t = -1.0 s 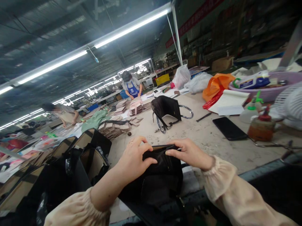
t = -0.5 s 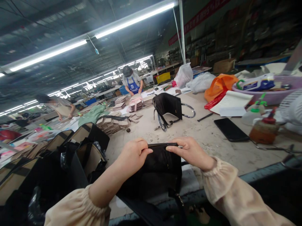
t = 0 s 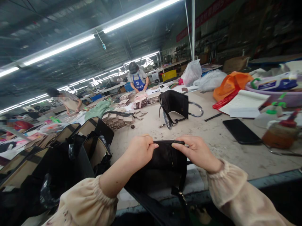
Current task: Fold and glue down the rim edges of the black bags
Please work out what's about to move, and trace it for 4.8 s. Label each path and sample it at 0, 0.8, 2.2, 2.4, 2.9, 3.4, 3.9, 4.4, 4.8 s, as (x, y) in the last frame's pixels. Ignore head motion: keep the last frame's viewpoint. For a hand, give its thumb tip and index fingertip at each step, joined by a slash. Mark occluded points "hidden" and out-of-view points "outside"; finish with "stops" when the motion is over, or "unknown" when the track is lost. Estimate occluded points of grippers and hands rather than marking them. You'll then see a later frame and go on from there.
left hand: (156, 145)/(152, 151) (156, 143)/(151, 149) (149, 145)/(145, 151) (149, 143)/(145, 149) (149, 142)/(145, 146) (149, 141)/(145, 147) (145, 147)/(143, 150) (148, 146)/(143, 153) (149, 141)/(143, 148)
right hand: (174, 144)/(173, 146) (173, 147)/(171, 146) (162, 143)/(165, 146) (162, 143)/(165, 147) (162, 142)/(166, 145) (157, 142)/(161, 145) (158, 142)/(164, 147) (165, 141)/(169, 146) (166, 141)/(170, 146)

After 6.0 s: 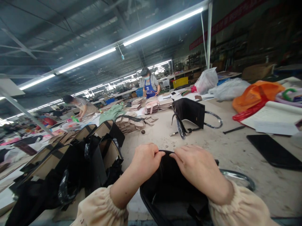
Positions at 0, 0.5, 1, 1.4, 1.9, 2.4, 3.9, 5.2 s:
black handbag: (175, 190) (176, 192) (177, 194) (180, 192) (186, 194) (185, 194) (183, 195) (184, 224)
left hand: (163, 152)/(157, 159) (161, 153)/(155, 161) (162, 153)/(156, 161) (166, 160)/(162, 158) (170, 160)/(161, 167) (166, 151)/(158, 162) (165, 149)/(159, 156) (159, 184)/(159, 156)
right hand: (175, 154)/(179, 161) (179, 156)/(184, 162) (176, 160)/(182, 162) (177, 153)/(180, 160) (182, 151)/(185, 158) (183, 151)/(187, 158) (175, 148)/(177, 154) (179, 160)/(188, 171)

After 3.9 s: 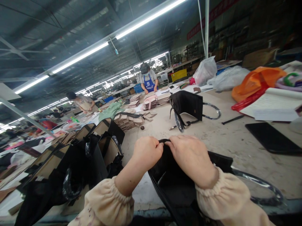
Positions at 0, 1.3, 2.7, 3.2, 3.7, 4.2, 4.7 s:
black handbag: (180, 186) (180, 213) hidden hidden (177, 209) (181, 206) (185, 204)
left hand: (161, 143)/(157, 151) (156, 177)/(156, 150) unknown
right hand: (171, 142)/(174, 147) (176, 153)/(185, 163) unknown

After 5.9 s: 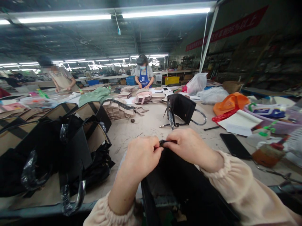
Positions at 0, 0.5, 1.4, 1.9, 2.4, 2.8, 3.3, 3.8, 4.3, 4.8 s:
left hand: (159, 148)/(156, 151) (155, 161)/(151, 152) (153, 152)/(155, 153) (153, 146)/(150, 153) (151, 145)/(149, 152) stops
right hand: (166, 143)/(171, 147) (167, 141)/(174, 147) (167, 141)/(172, 147) (167, 141)/(173, 147) (166, 141)/(172, 148) (166, 141)/(173, 149) (163, 145)/(162, 143) (161, 144)/(167, 146) (160, 143)/(167, 147) (158, 146)/(162, 145)

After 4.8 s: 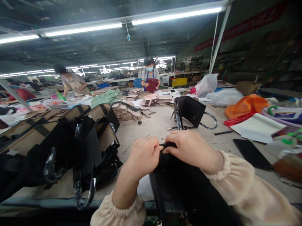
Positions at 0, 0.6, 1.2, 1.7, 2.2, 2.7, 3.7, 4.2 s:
black handbag: (185, 187) (184, 186) (182, 185) (183, 186) (184, 185) (183, 184) (181, 181) (180, 182)
left hand: (159, 146)/(156, 153) (162, 150)/(159, 154) (158, 158)/(158, 145) (160, 154)/(155, 158) (160, 149)/(156, 157) (160, 148)/(159, 153) (162, 145)/(163, 153) (147, 133)/(154, 140)
right hand: (165, 149)/(170, 148) (167, 146)/(171, 152) (167, 146)/(172, 150) (166, 147)/(171, 153) (167, 146)/(170, 151) (166, 145)/(171, 151) (179, 151)/(169, 140) (181, 148)/(170, 140)

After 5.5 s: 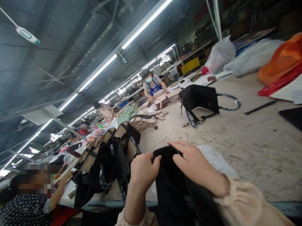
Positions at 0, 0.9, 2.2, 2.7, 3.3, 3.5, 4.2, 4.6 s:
black handbag: (186, 191) (183, 194) (179, 198) (178, 200) (178, 201) (184, 196) (207, 196) (194, 197)
left hand: (159, 155)/(153, 167) (156, 156)/(150, 168) (152, 156)/(146, 167) (150, 156)/(150, 167) (154, 166)/(145, 176) (160, 161)/(151, 171) (174, 170)/(166, 173) (169, 164)/(166, 169)
right hand: (178, 153)/(167, 143) (177, 155)/(165, 145) (176, 158)/(164, 147) (175, 157)/(163, 149) (177, 154)/(165, 147) (184, 148)/(172, 144) (199, 141)/(187, 138) (199, 143)/(187, 141)

